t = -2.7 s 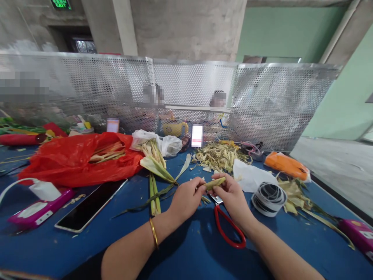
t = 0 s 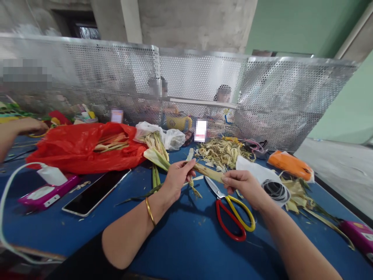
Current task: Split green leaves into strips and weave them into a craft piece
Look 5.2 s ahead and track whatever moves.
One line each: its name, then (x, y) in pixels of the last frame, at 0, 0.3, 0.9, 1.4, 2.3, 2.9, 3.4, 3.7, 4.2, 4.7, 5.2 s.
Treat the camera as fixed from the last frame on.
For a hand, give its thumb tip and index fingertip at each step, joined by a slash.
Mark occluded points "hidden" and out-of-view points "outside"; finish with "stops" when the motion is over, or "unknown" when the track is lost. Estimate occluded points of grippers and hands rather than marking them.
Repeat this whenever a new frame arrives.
yellow-green leaf strip: (209, 173) (207, 174) (207, 171) (221, 162) (202, 169) (206, 174) (218, 198) (218, 202) (216, 205) (217, 211) (217, 213)
small knotted leaf piece: (193, 187) (192, 186) (185, 181) (190, 176) (178, 178) stops
left hand: (199, 159)/(195, 169) (196, 156)/(191, 167) (186, 150)/(188, 163) (192, 159)/(192, 153) (205, 178)/(207, 181) (207, 177)/(200, 171) (214, 177)/(217, 180) (216, 181)/(212, 183) (214, 179)/(212, 181) (212, 182)/(213, 186) (212, 182)/(213, 187)
right hand: (220, 178)/(224, 186) (219, 183)/(223, 190) (220, 180)/(227, 188) (225, 170)/(226, 179) (211, 186)/(213, 192) (213, 186)/(204, 184) (218, 176)/(220, 184) (213, 181)/(212, 180) (213, 180)/(213, 181) (212, 182)/(215, 185) (214, 182)/(214, 187)

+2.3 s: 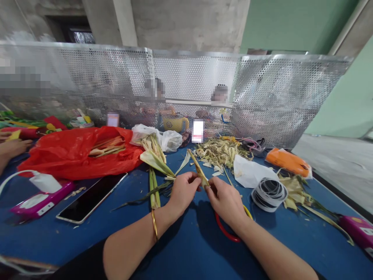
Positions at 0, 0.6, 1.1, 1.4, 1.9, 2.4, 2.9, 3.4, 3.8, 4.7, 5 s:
yellow-green leaf strip: (199, 170) (202, 175) (214, 199) (214, 203) (212, 206) (214, 212) (214, 214) (214, 212) (211, 210) (224, 180) (288, 156)
left hand: (202, 179)/(204, 182) (203, 178)/(197, 172) (210, 177)/(213, 180) (212, 182)/(208, 184) (210, 180)/(209, 182) (209, 183)/(210, 187) (208, 183)/(209, 187) (209, 184)/(209, 188) (208, 181)/(208, 187) (201, 189)/(202, 194) (199, 185)/(199, 191)
right hand: (208, 187)/(210, 193) (209, 186)/(201, 185) (214, 176)/(217, 184) (209, 181)/(208, 181) (209, 181)/(209, 182) (209, 183)/(211, 185) (210, 182)/(211, 188) (211, 183)/(211, 188) (209, 180)/(210, 182) (239, 166)/(238, 167) (332, 154)/(336, 157)

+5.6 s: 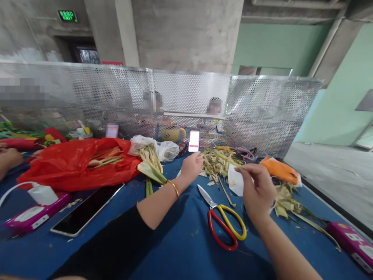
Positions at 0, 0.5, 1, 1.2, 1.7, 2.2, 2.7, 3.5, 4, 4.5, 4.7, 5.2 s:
yellow-green leaf strip: (228, 160) (201, 175) (216, 187) (217, 189) (208, 183) (205, 187) (210, 185) (190, 189) (184, 178) (186, 179) (186, 180) (187, 186)
red and yellow scissors: (221, 219) (221, 219) (221, 219) (221, 219) (221, 219) (221, 219) (221, 219) (217, 213) (218, 196) stops
left hand: (205, 162)/(204, 160) (210, 184)/(207, 191) (213, 202)/(211, 208) (214, 206)/(215, 187) (210, 200)/(212, 187) (207, 195)/(209, 182) (209, 189)/(207, 192) (199, 182)/(196, 181) (196, 175)/(192, 175) stops
right hand: (242, 172)/(241, 170) (208, 193)/(207, 191) (215, 180)/(218, 186) (218, 177)/(221, 184) (217, 182)/(214, 180) (207, 192)/(204, 196) (214, 183)/(215, 187) (222, 215)/(217, 207) (209, 197)/(207, 192) (205, 199)/(206, 194) (205, 197)/(205, 197) (210, 196)/(211, 191)

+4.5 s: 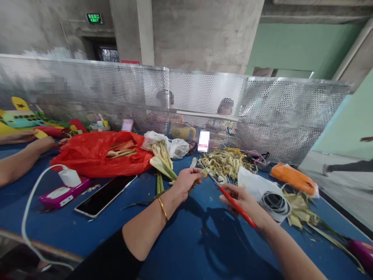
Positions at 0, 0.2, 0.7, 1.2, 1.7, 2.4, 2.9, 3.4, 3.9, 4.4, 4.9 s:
yellow-green leaf strip: (198, 177) (198, 177) (199, 183) (205, 194) (214, 204) (228, 191) (249, 173) (225, 172) (217, 173) (221, 175) (215, 175)
red and yellow scissors: (231, 199) (231, 200) (229, 198) (224, 214) stops
left hand: (208, 175)/(203, 175) (208, 176)/(203, 176) (208, 176)/(206, 175) (217, 185)/(212, 181) (227, 198)/(222, 195) (222, 199)/(219, 204) (213, 189)/(214, 193) (217, 177)/(221, 182) (220, 187)/(218, 188) (222, 189)/(221, 190) (220, 187)/(217, 191)
right hand: (218, 197)/(217, 193) (217, 196)/(216, 196) (221, 195)/(222, 191) (220, 201)/(220, 202) (221, 188)/(224, 194) (240, 178)/(241, 181) (260, 172)/(260, 173) (234, 191)/(225, 189) (222, 191)/(217, 194) (221, 192)/(223, 196) (221, 191)/(218, 194)

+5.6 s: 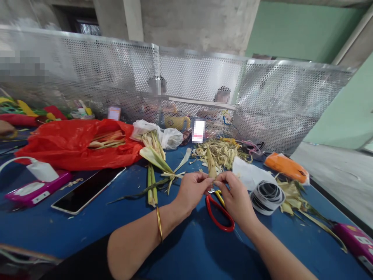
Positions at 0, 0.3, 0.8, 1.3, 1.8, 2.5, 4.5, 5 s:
left hand: (216, 179)/(213, 185) (216, 180)/(215, 185) (222, 182)/(217, 189) (217, 180)/(215, 181) (216, 180)/(214, 182) (218, 182)/(217, 184) (209, 174)/(208, 179) (208, 175)/(209, 179)
right hand: (218, 180)/(218, 186) (217, 181)/(218, 185) (218, 181)/(224, 181) (219, 180)/(221, 177) (221, 181)/(214, 183) (220, 181)/(221, 179) unknown

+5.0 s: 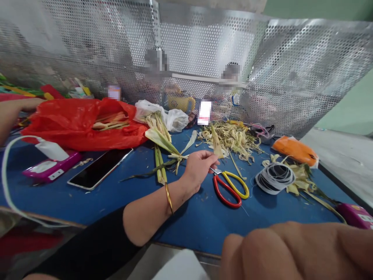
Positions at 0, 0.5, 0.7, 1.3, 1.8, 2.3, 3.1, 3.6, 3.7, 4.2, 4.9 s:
white tissue: hidden hidden (267, 137) (263, 145) stops

